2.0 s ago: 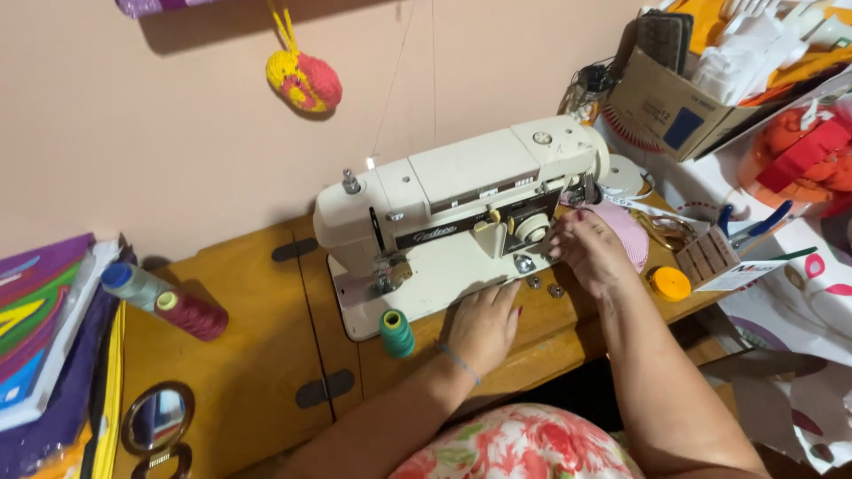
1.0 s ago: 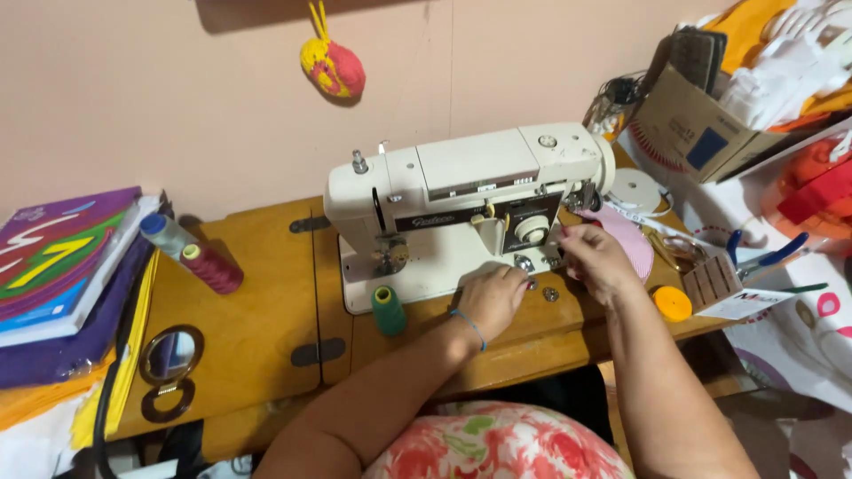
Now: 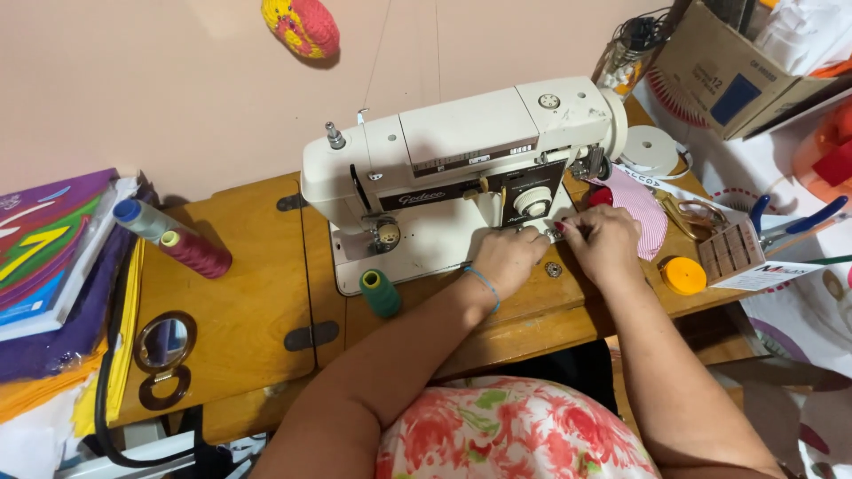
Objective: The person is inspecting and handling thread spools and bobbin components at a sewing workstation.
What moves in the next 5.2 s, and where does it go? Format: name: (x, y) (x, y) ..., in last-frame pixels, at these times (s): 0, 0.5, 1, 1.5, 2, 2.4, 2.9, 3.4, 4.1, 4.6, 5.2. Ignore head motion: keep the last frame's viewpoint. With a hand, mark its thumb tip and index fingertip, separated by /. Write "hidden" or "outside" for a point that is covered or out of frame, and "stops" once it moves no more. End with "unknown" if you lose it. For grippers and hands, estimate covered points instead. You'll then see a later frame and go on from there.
green thread cone: (381, 294) (381, 294) (381, 294) (392, 274) (427, 312) (426, 306) (417, 304) (397, 304) stops
left hand: (539, 248)/(540, 248) (536, 241)/(540, 241) (486, 251)/(486, 257) (430, 276)/(422, 283) (444, 289)/(428, 292) (419, 287)/(419, 287) (382, 240)/(398, 251) (318, 246)/(340, 255) (314, 229)/(331, 239) (308, 217)/(325, 233) (341, 237)/(360, 259)
right hand: (565, 229)/(572, 223) (569, 233)/(576, 230) (565, 230)/(574, 227) (447, 318)/(443, 298) (410, 322)/(410, 298) (422, 329)/(427, 278) (407, 333)/(414, 272) (596, 217)/(577, 242) (569, 245)/(567, 221) (579, 238)/(575, 221) (571, 237)/(574, 221)

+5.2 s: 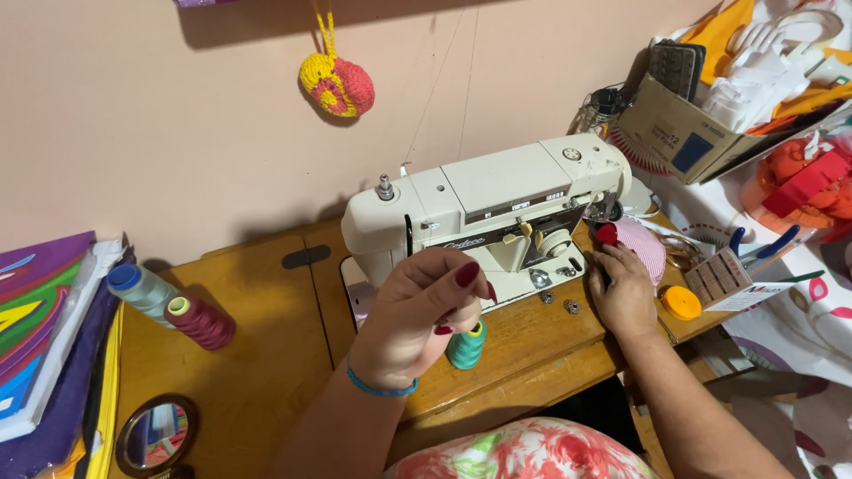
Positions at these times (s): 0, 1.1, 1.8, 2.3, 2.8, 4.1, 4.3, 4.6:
left hand: (470, 270)/(489, 291) (488, 274)/(508, 288) (505, 277)/(526, 285) (501, 272)/(519, 280) (496, 268)/(515, 280) (491, 263)/(513, 289) stops

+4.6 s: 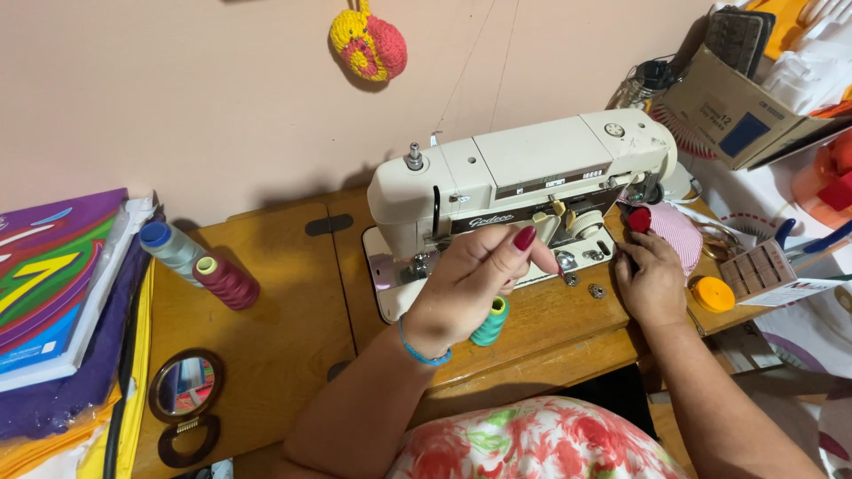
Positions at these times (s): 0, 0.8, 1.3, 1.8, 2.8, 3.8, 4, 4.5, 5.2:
left hand: (525, 235)/(554, 267) (529, 243)/(562, 273) (527, 242)/(560, 276) (525, 239)/(559, 274) (525, 239)/(558, 274) (522, 237)/(553, 274) (516, 235)/(549, 273) (496, 232)/(530, 271) (526, 241)/(556, 279)

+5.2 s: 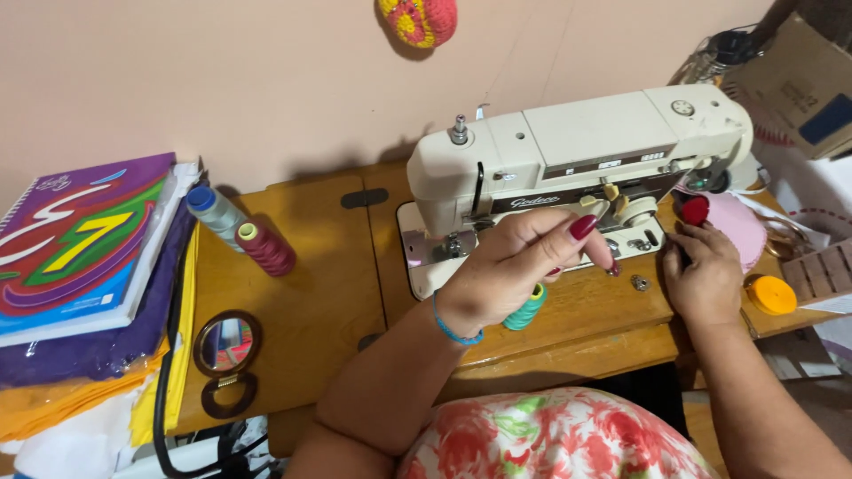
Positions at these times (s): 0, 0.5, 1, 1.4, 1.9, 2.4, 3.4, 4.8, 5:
left hand: (581, 224)/(609, 268) (583, 219)/(605, 265) (580, 216)/(603, 258) (581, 219)/(610, 253) (579, 221)/(612, 246) (584, 229)/(612, 248) (582, 226)/(613, 251) stops

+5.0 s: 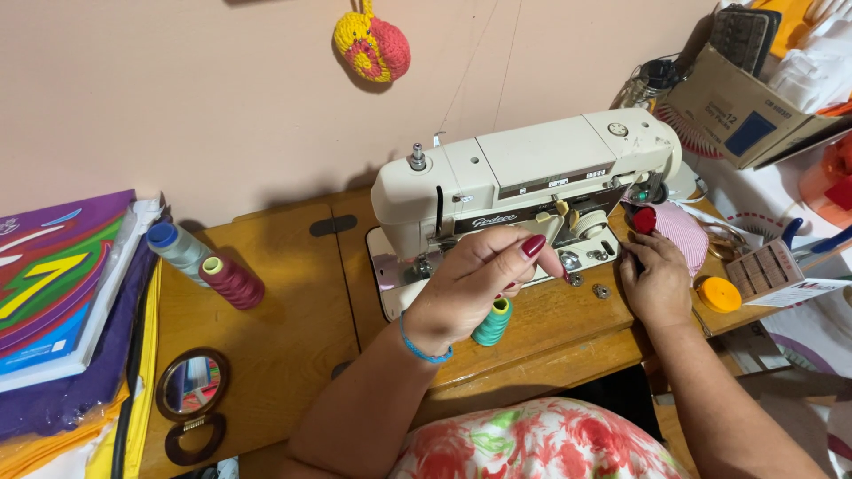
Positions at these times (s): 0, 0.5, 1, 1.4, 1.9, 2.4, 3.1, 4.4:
right hand: (629, 256)/(626, 246) (628, 256)/(625, 245) (628, 255)/(626, 246) (644, 242)/(639, 242) (661, 203)/(636, 233) (652, 198)/(637, 232) stops

